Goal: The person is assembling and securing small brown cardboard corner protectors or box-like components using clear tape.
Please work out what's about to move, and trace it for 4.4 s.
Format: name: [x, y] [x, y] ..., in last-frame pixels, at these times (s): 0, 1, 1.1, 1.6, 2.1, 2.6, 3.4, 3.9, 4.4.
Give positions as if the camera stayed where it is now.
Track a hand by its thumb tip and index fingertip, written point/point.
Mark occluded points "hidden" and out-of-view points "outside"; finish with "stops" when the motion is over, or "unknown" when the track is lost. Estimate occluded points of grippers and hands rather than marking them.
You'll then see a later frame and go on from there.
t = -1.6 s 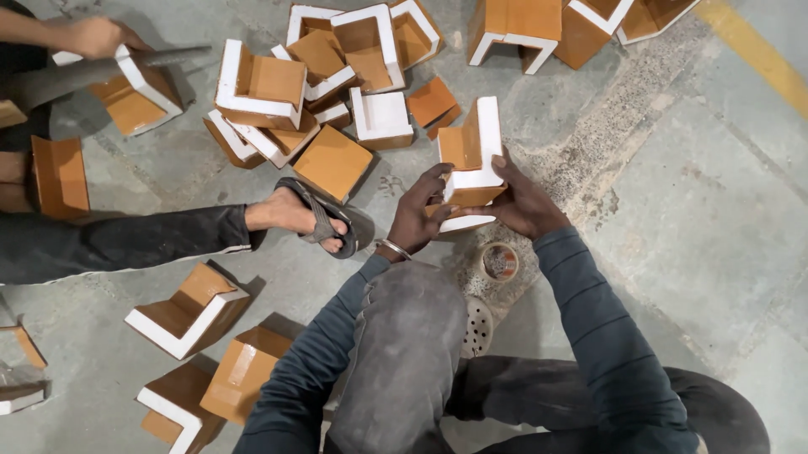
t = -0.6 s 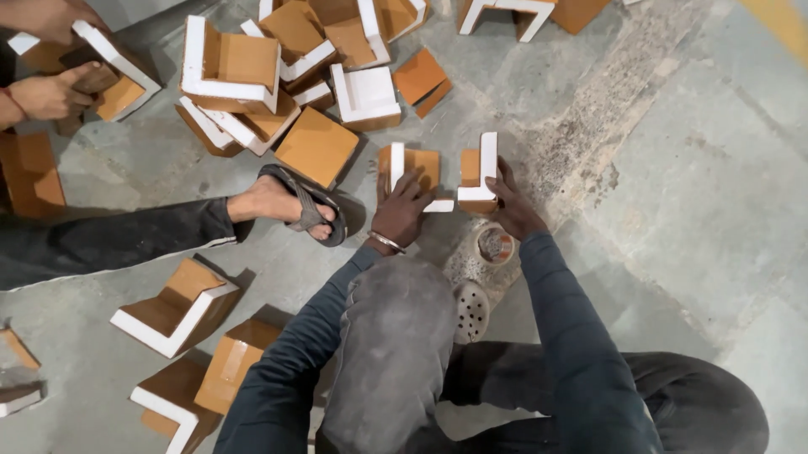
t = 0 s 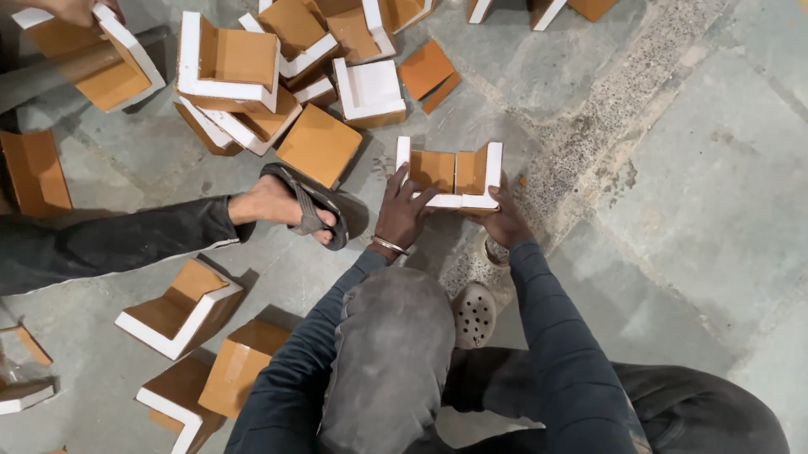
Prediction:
narrow cardboard and foam corner protector: [478, 177] [482, 175] [483, 176] [483, 177] [487, 178] [490, 178] [496, 196] [503, 181] [503, 183]
left hand: [430, 209]/[436, 189] [431, 207]/[437, 186] [431, 207]/[437, 186] [429, 204]/[436, 186] [427, 203]/[434, 186] [432, 205]/[438, 186] [421, 159]/[396, 164] [435, 184]/[413, 131] [452, 203]/[439, 150]
right hand: [493, 189]/[488, 165] [492, 184]/[489, 172] [491, 184]/[494, 168] [485, 182]/[499, 175] [484, 181]/[491, 175] [486, 179]/[500, 174] [465, 189]/[470, 175] [472, 173]/[495, 158] [469, 175]/[489, 161]

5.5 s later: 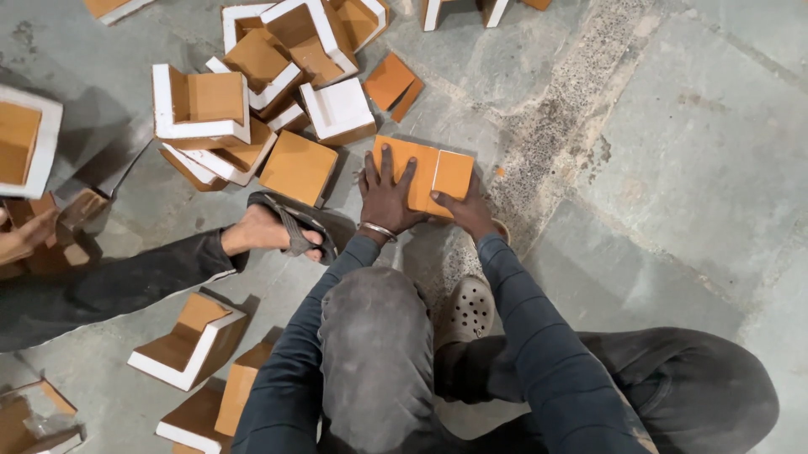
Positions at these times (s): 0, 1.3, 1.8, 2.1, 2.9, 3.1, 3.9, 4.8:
narrow cardboard and foam corner protector: [451, 184] [442, 197] [442, 197] [442, 197] [442, 197] [442, 197] [463, 202] [415, 184]
wide cardboard and foam corner protector: [404, 173] [393, 173] [387, 183] [387, 183] [387, 183] [387, 183] [420, 192] [410, 229]
roll of clear tape: [500, 232] [482, 210] [424, 198] [458, 205] [477, 204] [477, 208] [472, 190] [436, 197]
left hand: [433, 216]/[413, 158] [436, 220]/[412, 158] [420, 172]/[413, 159] [360, 149]/[363, 149] [358, 171]/[363, 173] [353, 166]/[350, 171] [399, 172]/[394, 182] [417, 204]/[397, 167]
right hand: [433, 193]/[461, 165] [508, 207]/[496, 189] [434, 183]/[429, 173] [456, 190]/[462, 174] [477, 198]/[476, 195] [473, 200]/[474, 200] [476, 170]/[485, 154] [419, 173]/[432, 166]

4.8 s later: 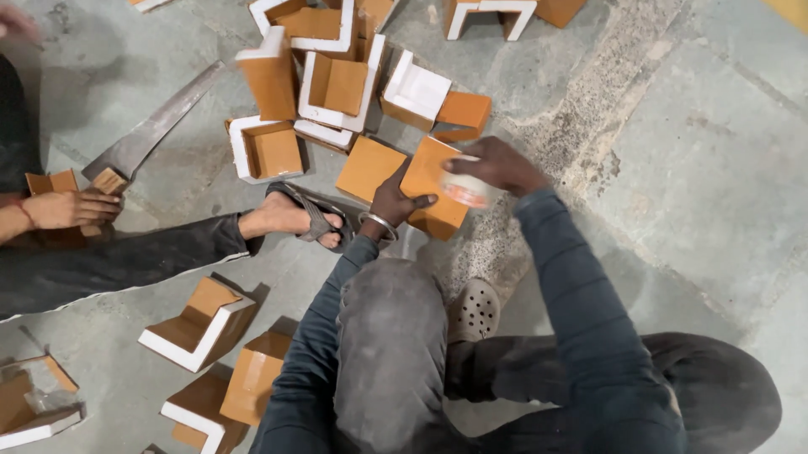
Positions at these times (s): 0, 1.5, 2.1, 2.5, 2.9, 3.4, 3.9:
narrow cardboard and foam corner protector: [438, 177] [425, 159] [425, 159] [425, 159] [412, 152] [418, 150] [420, 147]
wide cardboard and foam corner protector: [429, 221] [402, 196] [402, 196] [402, 196] [395, 189] [408, 196] [408, 193]
roll of clear tape: [466, 184] hidden [516, 211] [525, 245] [521, 239] [515, 229] [515, 229]
left hand: [437, 197]/[419, 161] [479, 205]/[476, 194] [480, 189]/[478, 188] [469, 191]/[468, 192] [458, 215]/[460, 213] [412, 138]/[413, 114] [419, 144]/[407, 108]
right hand: [444, 165]/[455, 161] [464, 208]/[473, 195] [479, 212]/[481, 209] [485, 243]/[503, 208] [446, 159]/[433, 147] [447, 154]/[427, 149] [460, 160]/[449, 156]

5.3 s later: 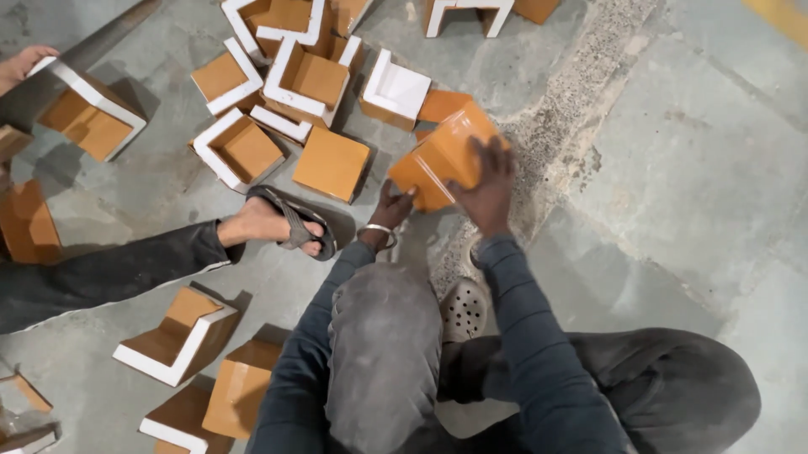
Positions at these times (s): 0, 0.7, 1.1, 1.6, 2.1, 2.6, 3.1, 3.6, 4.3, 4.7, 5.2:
narrow cardboard and foam corner protector: [467, 145] [488, 187] [488, 190] [493, 192] [499, 196] [487, 197] stops
wide cardboard and foam corner protector: [422, 179] [438, 171] [434, 173] [442, 173] [447, 176] [447, 181] [433, 176] stops
roll of clear tape: [478, 255] [478, 255] [478, 255] [478, 255] [478, 255] [510, 265] [456, 278] [420, 287] [453, 244] [516, 219] [515, 204]
left hand: [410, 193]/[390, 179] [430, 193]/[401, 145] [386, 162]/[388, 165] [438, 198]/[416, 161] [441, 202]/[411, 155] [434, 195]/[395, 154] [408, 210]/[416, 197] [447, 229]/[413, 165] [430, 177]/[429, 176] [366, 147]/[366, 149] [383, 155]/[378, 156]
right hand: [446, 180]/[474, 137] [477, 192]/[484, 182] [473, 195]/[487, 182] [473, 195]/[492, 179] [480, 196]/[492, 182] [495, 277]/[498, 266] [486, 255]/[479, 248] [461, 232]/[456, 219] [460, 209]/[462, 202] [507, 199]/[515, 196] [504, 204]/[505, 207]

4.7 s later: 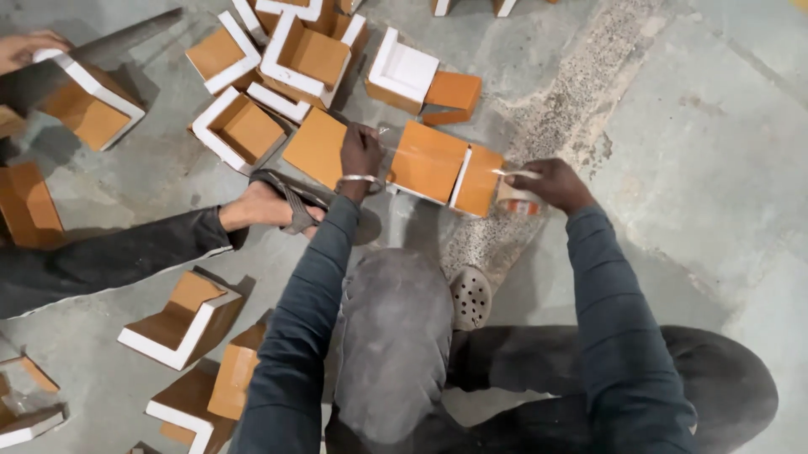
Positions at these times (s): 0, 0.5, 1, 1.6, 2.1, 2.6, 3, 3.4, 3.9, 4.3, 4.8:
narrow cardboard and foam corner protector: [478, 182] [478, 182] [478, 182] [477, 179] [484, 178] [453, 181] [432, 170] [439, 172] [420, 149] [410, 147] [410, 147]
wide cardboard and foam corner protector: [427, 161] [427, 161] [435, 154] [435, 156] [432, 167] [439, 207] [426, 206] [415, 199] [402, 189] [392, 183] [392, 183]
roll of clear tape: [519, 192] [515, 191] [509, 192] [503, 198] [522, 191] [461, 179] [463, 175] [481, 203] [459, 198] hidden hidden
left hand: [369, 129]/[369, 132] [387, 138]/[381, 140] [386, 144]/[386, 145] [420, 141]/[404, 148] [429, 157]/[409, 176] [419, 174]/[430, 158] [430, 199]/[396, 150] [432, 204]/[388, 142] [460, 216]/[440, 153] [454, 198]/[462, 183] [450, 195]/[449, 194]
right hand: [511, 182]/[519, 180] [508, 188]/[509, 191] [503, 193]/[503, 193] [497, 192]/[497, 194] [517, 185]/[516, 183] [431, 158]/[451, 162] [440, 167]/[446, 160] [455, 203]/[462, 197] [444, 201]/[441, 197] [440, 192]/[443, 181] [442, 205]/[446, 194]

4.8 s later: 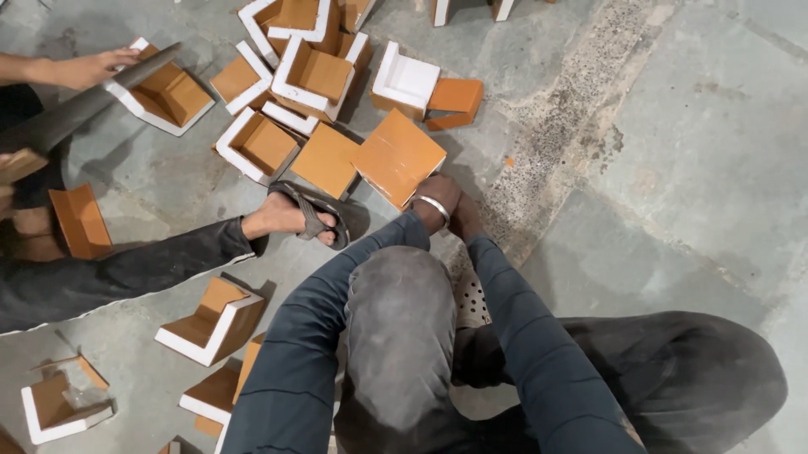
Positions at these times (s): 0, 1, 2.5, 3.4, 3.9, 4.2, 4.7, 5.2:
narrow cardboard and foam corner protector: [399, 155] [399, 155] [396, 133] hidden hidden hidden hidden hidden
L-shaped cardboard and foam corner protector: [211, 320] [211, 320] [211, 320] [211, 320] [211, 320] [172, 313] [340, 210] [433, 162]
left hand: [442, 195]/[442, 194] [446, 182]/[446, 185] [394, 140]/[361, 101] [349, 209]/[328, 182] [228, 232]/[213, 232] [224, 306]/[206, 305] [341, 233]/[359, 217] [360, 156]/[323, 120]
right hand: [439, 205]/[443, 193] [469, 185]/[485, 156] [438, 156]/[427, 146] [522, 38]/[552, 11] [466, 155]/[464, 151] [458, 159]/[456, 153] [404, 149]/[386, 138] [451, 191]/[452, 168]

